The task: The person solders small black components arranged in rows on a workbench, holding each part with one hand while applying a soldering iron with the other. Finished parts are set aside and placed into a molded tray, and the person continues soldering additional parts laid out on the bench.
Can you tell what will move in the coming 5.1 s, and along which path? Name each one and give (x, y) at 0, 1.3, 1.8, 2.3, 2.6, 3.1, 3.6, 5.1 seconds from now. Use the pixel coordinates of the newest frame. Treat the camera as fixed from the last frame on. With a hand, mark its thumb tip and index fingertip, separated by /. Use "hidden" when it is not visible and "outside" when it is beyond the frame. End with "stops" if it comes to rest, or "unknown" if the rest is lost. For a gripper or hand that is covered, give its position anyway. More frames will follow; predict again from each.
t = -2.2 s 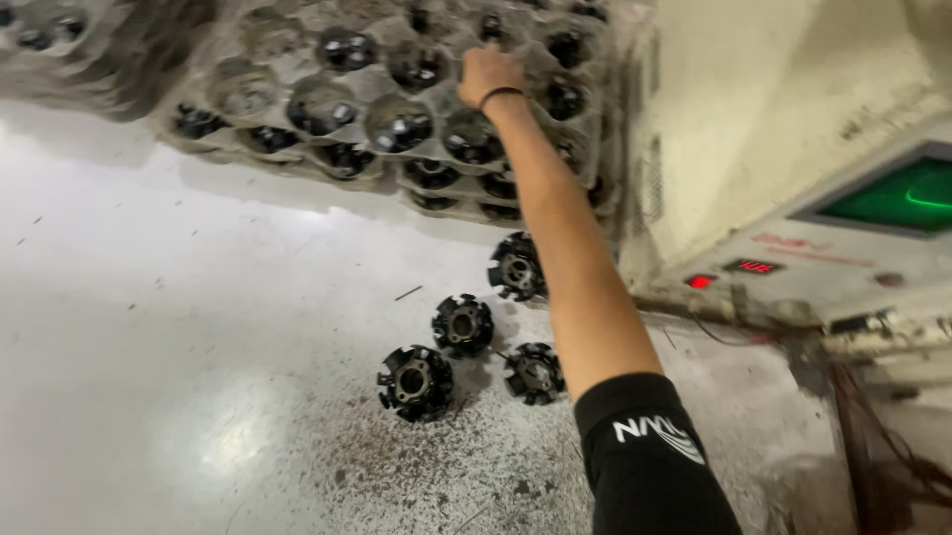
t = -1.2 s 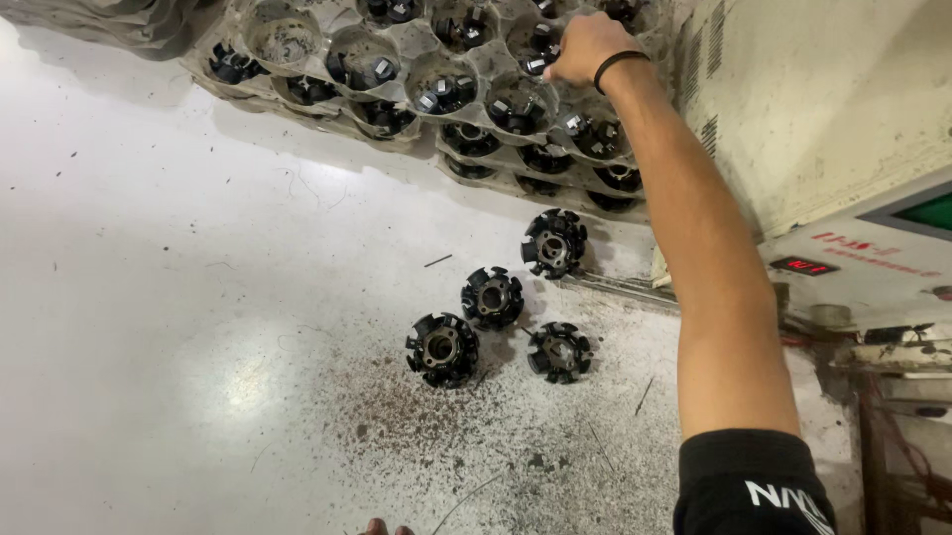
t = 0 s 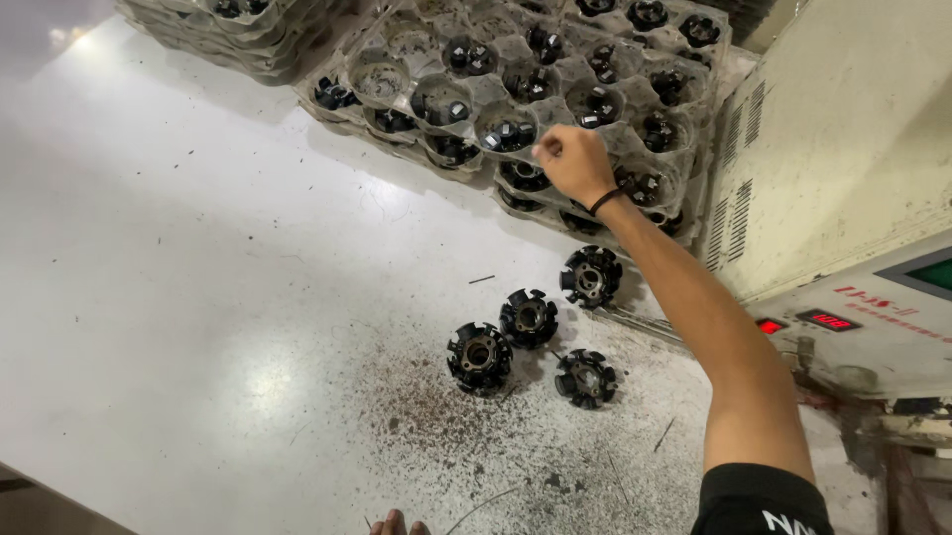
black stator core: (586, 379) (573, 364) (622, 427) (673, 428) (688, 423) (713, 437) stops
black stator core: (479, 357) (475, 356) (492, 361) outside outside (710, 520) (721, 530) (721, 530)
black stator core: hidden hidden hidden (501, 368) (501, 368) (508, 358) outside outside
black stator core: hidden hidden hidden hidden hidden hidden (514, 400) outside
left hand: (430, 521)/(420, 508) (499, 379)/(470, 325) (501, 376)/(491, 304) (669, 514)/(647, 466) (669, 440)/(682, 413) (524, 390)/(505, 351) (606, 522)/(638, 486) (535, 392)/(543, 377)
right hand: (528, 146)/(537, 141) (550, 381)/(570, 319) (596, 452)/(621, 417) (680, 510)/(682, 475) (648, 528)/(669, 511) (666, 518)/(691, 491) outside outside

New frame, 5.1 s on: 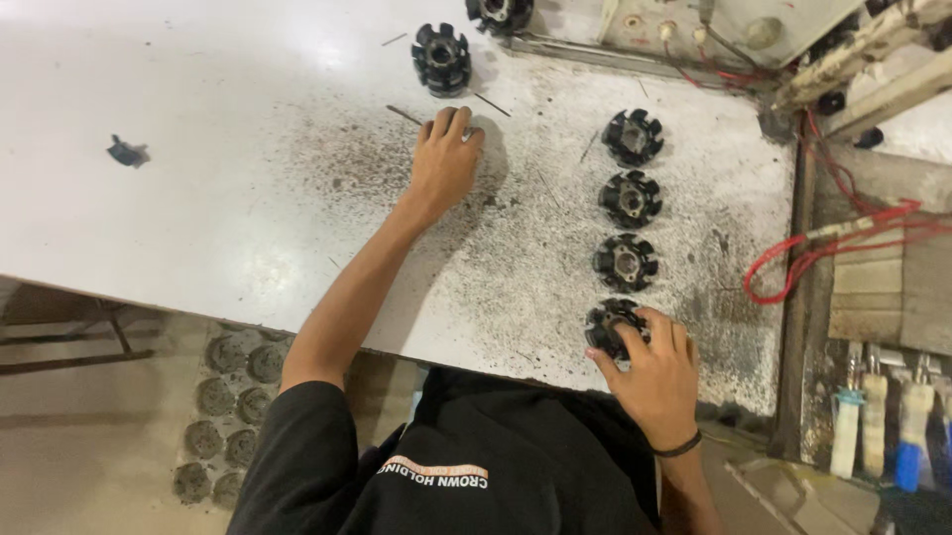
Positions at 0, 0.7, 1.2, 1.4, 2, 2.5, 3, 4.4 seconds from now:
black stator core: (442, 58) (444, 60) (495, 128) (555, 195) (557, 225) (552, 211) stops
black stator core: hidden hidden (489, 141) (497, 147) (497, 147) (526, 298) (547, 274) (559, 277)
thin solder wire: (400, 265) (400, 265) (400, 265) (400, 265) (400, 265) (400, 265) (400, 265) (454, 219)
small black coil bobbin: (128, 152) (67, 138) (104, 141) (128, 143) (203, 127) stops
left hand: (474, 151)/(478, 134) (181, 134)/(126, 109) (178, 139)/(172, 129) (186, 137)/(184, 129) (457, 175)/(458, 129) (511, 337)/(514, 298) (537, 239)/(552, 214) (456, 215)/(459, 211)
right hand: (595, 350)/(618, 328) (445, 110)/(445, 47) (486, 153)/(510, 132) (547, 232)/(564, 208) (539, 264)/(561, 244) (560, 245)/(558, 219) (517, 302)/(545, 281) (514, 276)/(514, 273)

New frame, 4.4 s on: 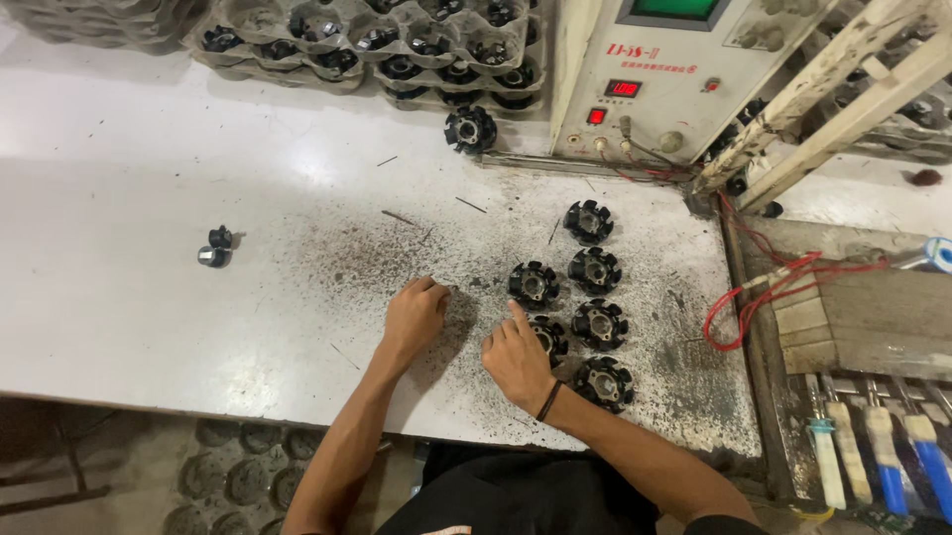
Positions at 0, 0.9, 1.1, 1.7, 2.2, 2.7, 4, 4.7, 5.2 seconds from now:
white soldering iron with teal collar: (826, 458) (826, 458) (826, 458) (823, 442) (825, 512) (637, 364) (716, 486) (698, 451) (734, 454)
thin solder wire: (443, 302) hidden hidden hidden (579, 408) (604, 349) (583, 392) (582, 394) (583, 346)
left hand: (444, 299)/(447, 296) (510, 356)/(510, 363) (556, 412)/(556, 419) (568, 438)/(574, 439) (584, 411)/(595, 416) (573, 343)/(586, 336) (574, 410)/(581, 403) (562, 406)/(579, 397) (549, 354)/(567, 345)
right hand: (502, 350)/(501, 347) (910, 473)/(924, 468) (944, 474)/outside (794, 432)/(818, 440) (780, 491)/(807, 497) (574, 432)/(592, 417) (690, 484)/(680, 460) (651, 441)/(651, 423) (708, 447)/(697, 429)

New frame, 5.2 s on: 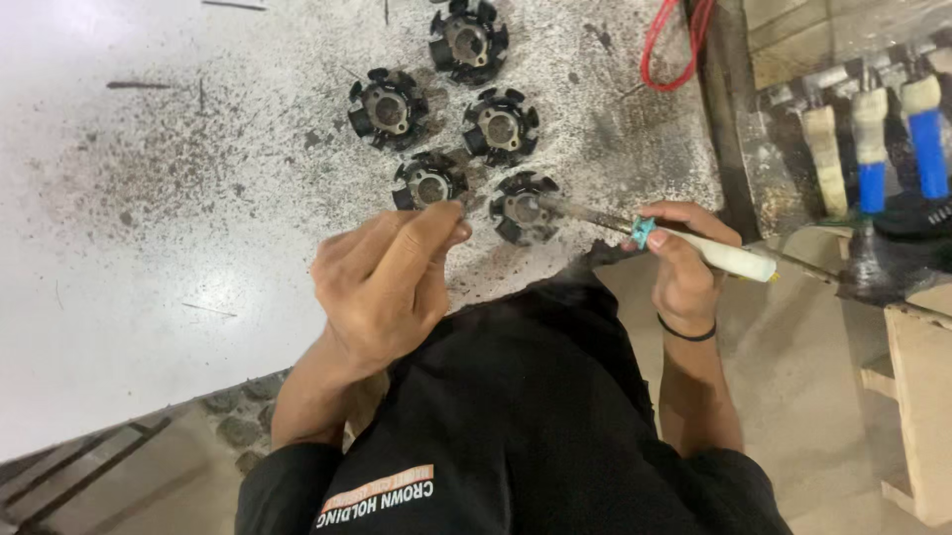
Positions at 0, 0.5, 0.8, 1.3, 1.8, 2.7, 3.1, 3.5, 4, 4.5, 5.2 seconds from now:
white soldering iron with teal collar: (692, 247) (655, 221) (652, 207) (628, 162) (640, 123) (619, 39) outside outside outside outside (563, 127)
thin solder wire: (466, 213) (475, 151) (493, 158) (502, 151) (452, 58) (468, 59) (454, 16) outside outside (418, 18) (384, 82)
left hand: (431, 231)/(446, 218) (449, 166)/(465, 145) (469, 172)/(484, 155) (485, 170)/(492, 147) (430, 61)/(443, 31) (457, 84)/(464, 58) outside outside outside outside (347, 106)/(355, 93)
right hand: (663, 231)/(649, 211) (629, 213)/(618, 191) (624, 195)/(614, 175) (574, 155)/(581, 134) (611, 105)/(603, 85) (569, 36)/(568, 29) outside outside outside outside (521, 109)/(517, 87)

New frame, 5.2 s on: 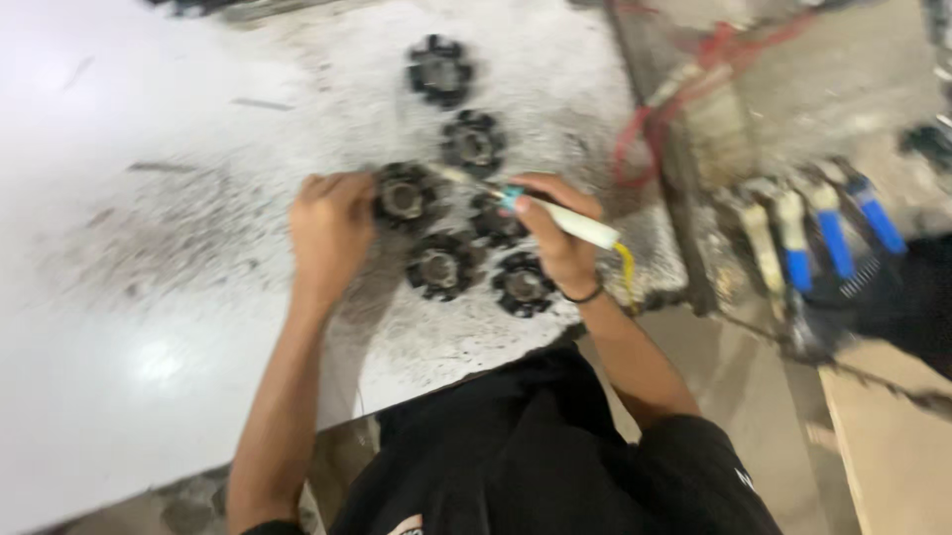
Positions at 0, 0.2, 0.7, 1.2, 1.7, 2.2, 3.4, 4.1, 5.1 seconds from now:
white soldering iron with teal collar: (553, 215) (544, 216) (535, 235) (520, 232) (526, 230) (523, 230) (542, 338) (502, 337) (603, 295)
thin solder wire: (393, 172) (384, 187) (393, 212) (396, 214) (384, 210) (394, 207) (418, 281) (402, 281) hidden
left hand: (358, 191)/(367, 181) (368, 203)/(379, 185) (382, 216)/(384, 210) (382, 226)/(387, 212) (371, 211)/(364, 193) (392, 216)/(381, 196) (405, 283)/(406, 268) (400, 285)/(400, 270) (393, 273)/(386, 256)
right hand: (519, 200)/(513, 182) (511, 203)/(503, 188) (496, 224)/(489, 209) (477, 223)/(475, 208) (483, 221)/(483, 206) (478, 221)/(479, 206) (502, 321)/(504, 299) (471, 328)/(477, 310) (573, 280)/(609, 243)

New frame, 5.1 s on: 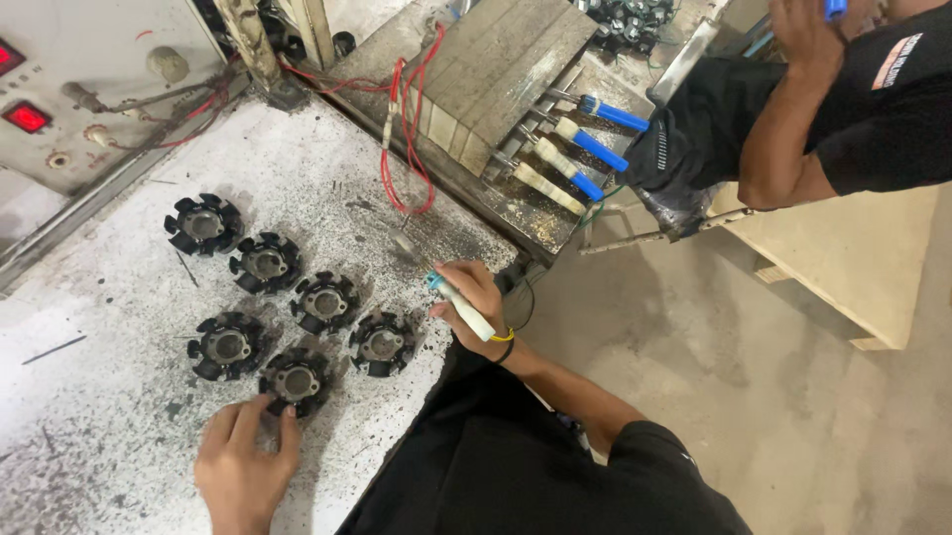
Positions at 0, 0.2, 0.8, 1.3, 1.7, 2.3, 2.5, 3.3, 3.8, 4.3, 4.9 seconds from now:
white soldering iron with teal collar: (461, 306) (460, 302) (463, 299) (484, 303) (427, 358) (419, 351) (417, 348) (417, 347) (417, 353) (423, 315) (348, 307)
thin solder wire: hidden hidden hidden hidden (287, 395) (297, 390) (296, 393) (294, 394) (294, 386) (282, 403) (230, 348)
left hand: (280, 408)/(263, 399) (279, 411)/(262, 396) (278, 410)/(260, 394) (262, 411)/(263, 395) (283, 405)/(281, 394) (299, 404)/(294, 390) (291, 415)/(292, 394) (293, 406)/(293, 393) (293, 401)/(291, 393) (276, 419)/(276, 406) (219, 367)/(224, 352)
right hand: (427, 311)/(438, 263) (428, 308)/(438, 262) (433, 300)/(438, 256) (450, 296)/(447, 266) (398, 371)/(384, 347) (392, 373)/(374, 347) (395, 371)/(374, 347) (396, 370)/(374, 349) (394, 374)/(371, 353) (393, 331)/(371, 312) (319, 326)/(304, 305)

